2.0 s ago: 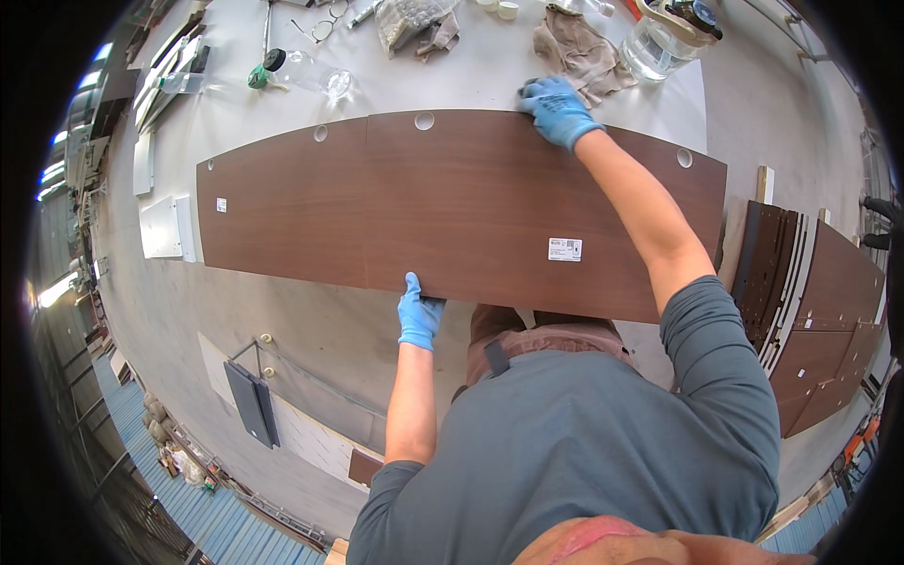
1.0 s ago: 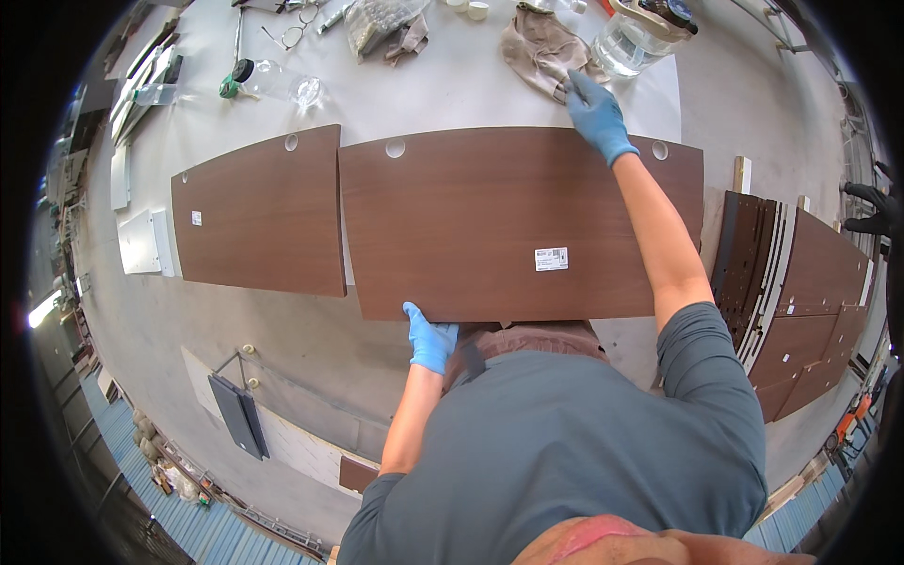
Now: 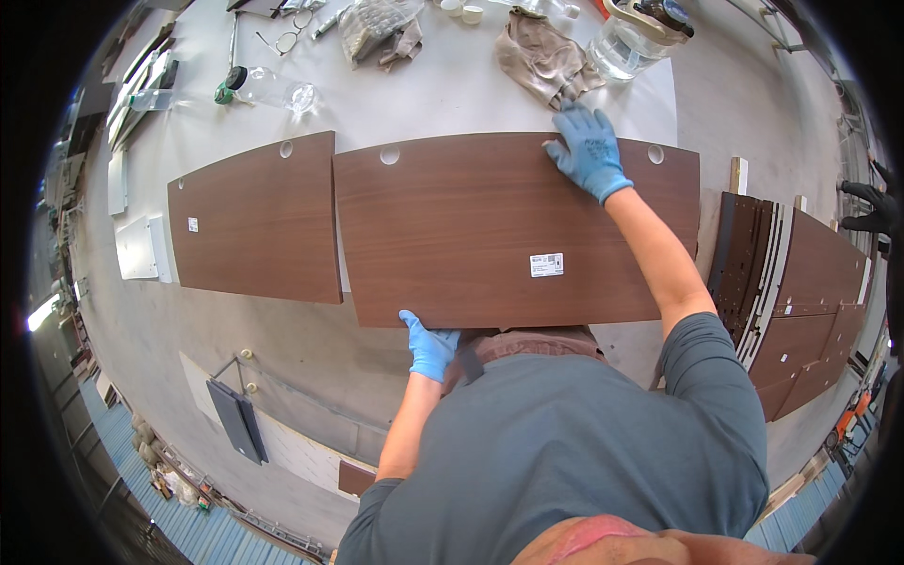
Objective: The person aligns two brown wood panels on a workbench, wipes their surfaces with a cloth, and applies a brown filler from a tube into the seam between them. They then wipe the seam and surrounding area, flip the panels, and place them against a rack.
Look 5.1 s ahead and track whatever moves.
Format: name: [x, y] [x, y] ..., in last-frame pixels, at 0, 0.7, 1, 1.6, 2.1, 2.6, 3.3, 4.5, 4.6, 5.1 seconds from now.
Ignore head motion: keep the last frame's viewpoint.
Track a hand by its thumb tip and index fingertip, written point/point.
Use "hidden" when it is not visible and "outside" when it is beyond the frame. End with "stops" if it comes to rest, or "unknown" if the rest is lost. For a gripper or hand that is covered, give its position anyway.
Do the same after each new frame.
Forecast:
brown wood panel: [516, 229] [520, 242] [502, 216] [498, 116] [503, 152] [481, 305] [496, 253] [486, 235] stops
brown wood panel: [254, 222] [254, 222] [254, 222] [254, 222] [254, 222] [254, 222] [254, 222] [251, 220] [251, 217] [240, 236]
left hand: [398, 309]/[428, 300] [406, 317]/[441, 293] [378, 301]/[417, 267] [378, 173]/[416, 148] [333, 203]/[383, 196] [260, 306]/[300, 281] [354, 286]/[354, 279] [227, 259]/[245, 251] [228, 262]/[248, 255] [225, 285]/[244, 278]
right hand: [550, 140]/[558, 115] [550, 146]/[569, 151] [584, 83]/[600, 86] [624, 39]/[661, 43] [610, 101]/[658, 85] [605, 350]/[595, 320] [557, 318]/[549, 289] [318, 227]/[318, 199] [290, 208]/[290, 181] [253, 199]/[264, 169]

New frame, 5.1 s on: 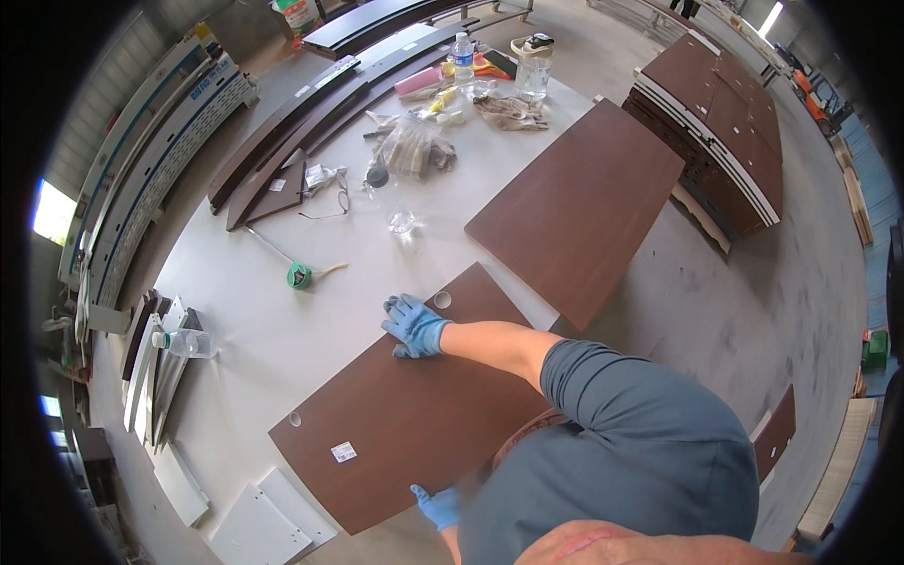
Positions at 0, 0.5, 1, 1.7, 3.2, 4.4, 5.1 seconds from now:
brown wood panel: [407, 398] [390, 414] [343, 427] [325, 419] [417, 389] [433, 372] [453, 329]
left hand: [408, 486]/[423, 468] [412, 484]/[431, 468] [363, 472]/[376, 441] [310, 420]/[323, 394] [422, 468]/[429, 456] [412, 486]/[417, 479] [425, 434]/[402, 448]
right hand: [397, 353]/[389, 321] [375, 343]/[401, 326] [293, 359]/[325, 301] [361, 417]/[368, 367] [503, 413]/[483, 376] [524, 394]/[497, 387] [521, 250]/[511, 227]

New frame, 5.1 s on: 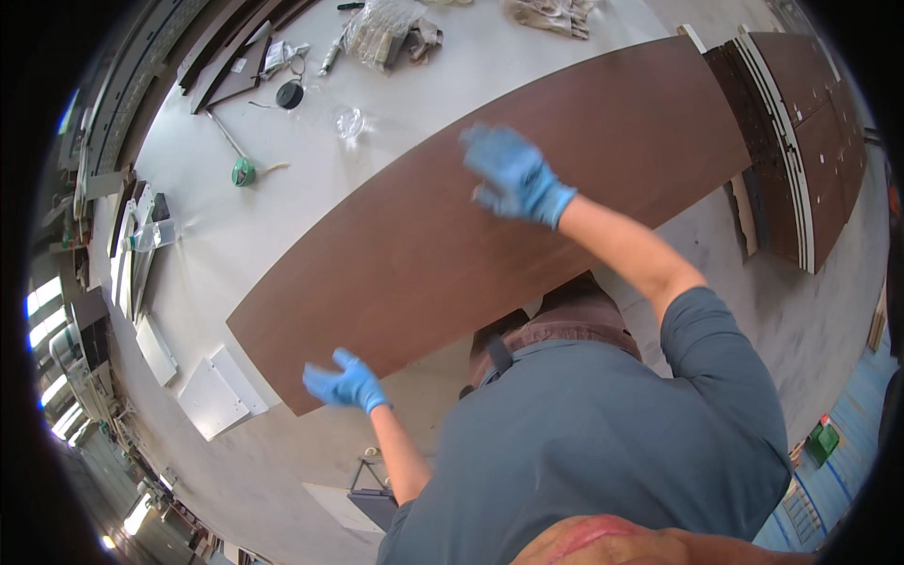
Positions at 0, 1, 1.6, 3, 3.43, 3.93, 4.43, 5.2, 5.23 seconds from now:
beige wiping cloth: [548, 14] [543, 172] [597, 102] [676, 70] [701, 60] [699, 71] [711, 96] [743, 137] [738, 139]
left hand: [340, 351]/[317, 359] [460, 186]/[430, 158] unknown
right hand: [480, 192]/[474, 161] [518, 205]/[494, 165] [549, 143]/[553, 94] [645, 61]/[653, 46] [673, 39]/[684, 31] [670, 57]/[677, 50] [684, 91]/[688, 75] [728, 133]/[743, 122] [722, 137]/[738, 125]

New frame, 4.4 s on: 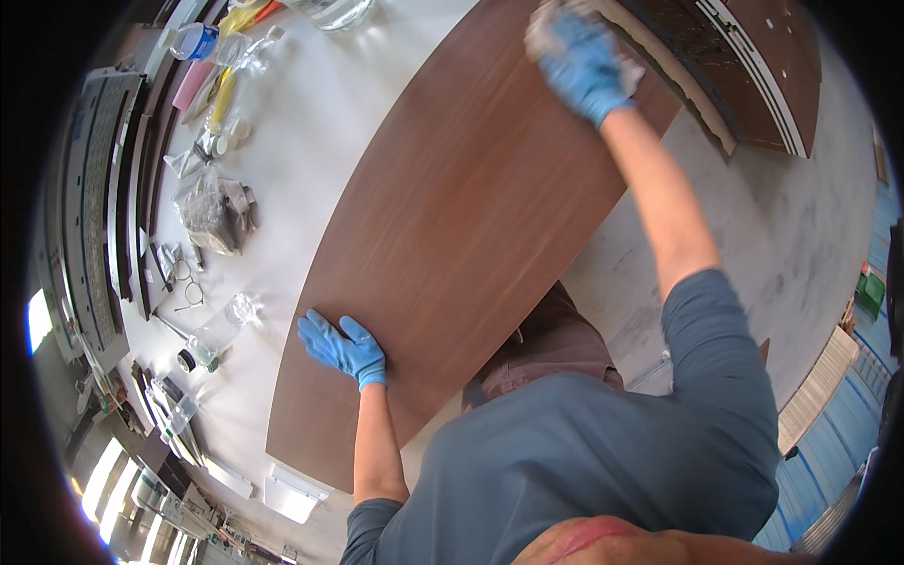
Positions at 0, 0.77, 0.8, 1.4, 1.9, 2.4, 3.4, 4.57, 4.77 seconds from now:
beige wiping cloth: [579, 47] [653, 76] [647, 81] [643, 96] [507, 135] [340, 273] [359, 397] [421, 388] [515, 233]
left hand: [346, 317]/[311, 312] [342, 314]/[308, 309] [342, 313]/[308, 308] [343, 313]/[308, 307] [351, 309]/[312, 305] [326, 412]/[310, 424] [329, 403]/[310, 416] [354, 323]/[317, 305] [354, 325]/[317, 307]
right hand: [538, 62]/[538, 30] [631, 79]/[646, 52] [625, 88]/[642, 60] [607, 112]/[624, 82] [456, 162]/[465, 115] [327, 306]/[303, 279] [366, 403]/[354, 394] [430, 400]/[417, 391] [499, 260]/[490, 231]

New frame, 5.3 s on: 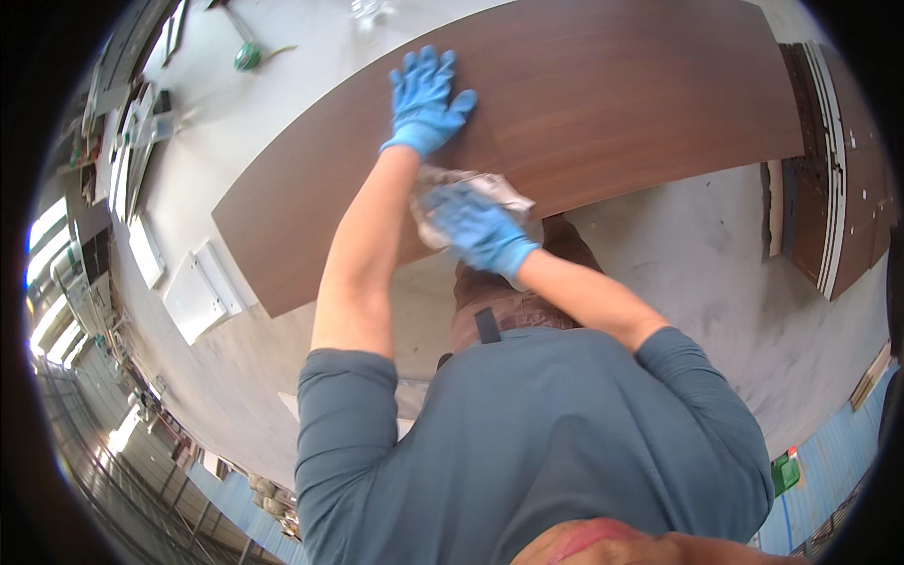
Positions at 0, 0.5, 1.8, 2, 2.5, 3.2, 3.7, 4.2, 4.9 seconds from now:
beige wiping cloth: [470, 205] [372, 231] [313, 266] [401, 218] [324, 255] [283, 262] [525, 145] [269, 268] [407, 88]
left hand: [467, 93]/[447, 51] [307, 201]/[278, 181] [313, 195]/[290, 174] [312, 195]/[294, 172] [310, 201]/[285, 178] [289, 316]/[290, 309] [287, 305]/[295, 299] stops
right hand: [456, 233]/[438, 208] [347, 281]/[336, 257] [307, 303]/[297, 289] [353, 258]/[345, 228] [303, 292]/[296, 277] [270, 289]/[255, 276] [446, 130]/[477, 102] [252, 288]/[239, 276] [340, 108]/[343, 68]

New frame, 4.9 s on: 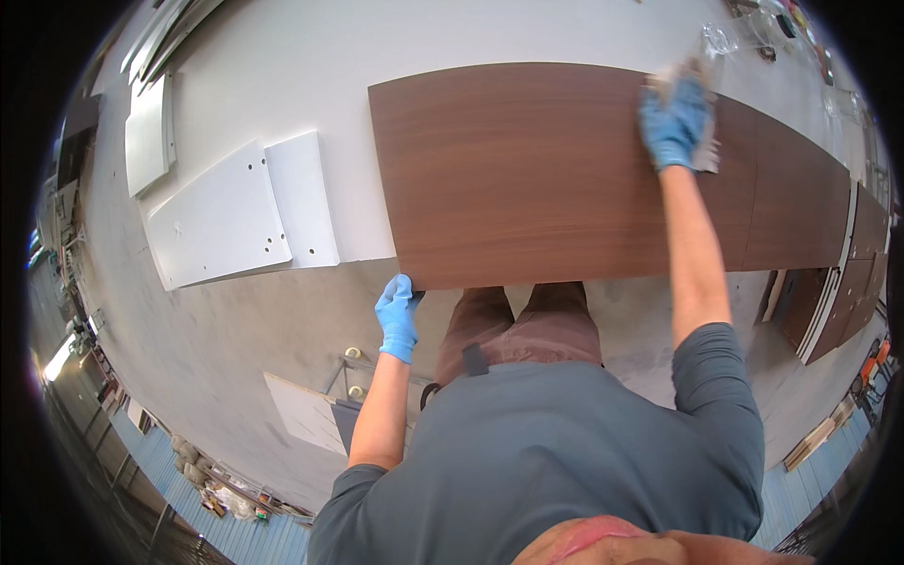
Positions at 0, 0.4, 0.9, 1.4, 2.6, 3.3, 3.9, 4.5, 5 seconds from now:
brown wood panel: [802, 202] [802, 202] [802, 202] [802, 202] [802, 202] [802, 202] [802, 202] [805, 208] [854, 216]
beige wiping cloth: [684, 113] [396, 132] [400, 110] [542, 248] [825, 129] [858, 150] stops
small black tool: hidden hidden hidden hidden [510, 277] [667, 278] [725, 266] [755, 269] [793, 262]
left hand: [402, 277]/[404, 271] [406, 272]/[411, 264] [409, 269]/[415, 258] [358, 274]/[388, 265] [511, 254]/[517, 257] [671, 267]/[666, 265] [721, 261]/[724, 252] [752, 272]/[756, 261] [800, 277]/[791, 252]
right hand: [645, 89]/[682, 67] [363, 178]/[354, 132] [368, 139]/[365, 99] [525, 275]/[515, 249] [836, 115]/[835, 106] [790, 270]/[807, 249] [796, 253]/[799, 233] [794, 246]/[797, 229] [862, 235]/[860, 212]

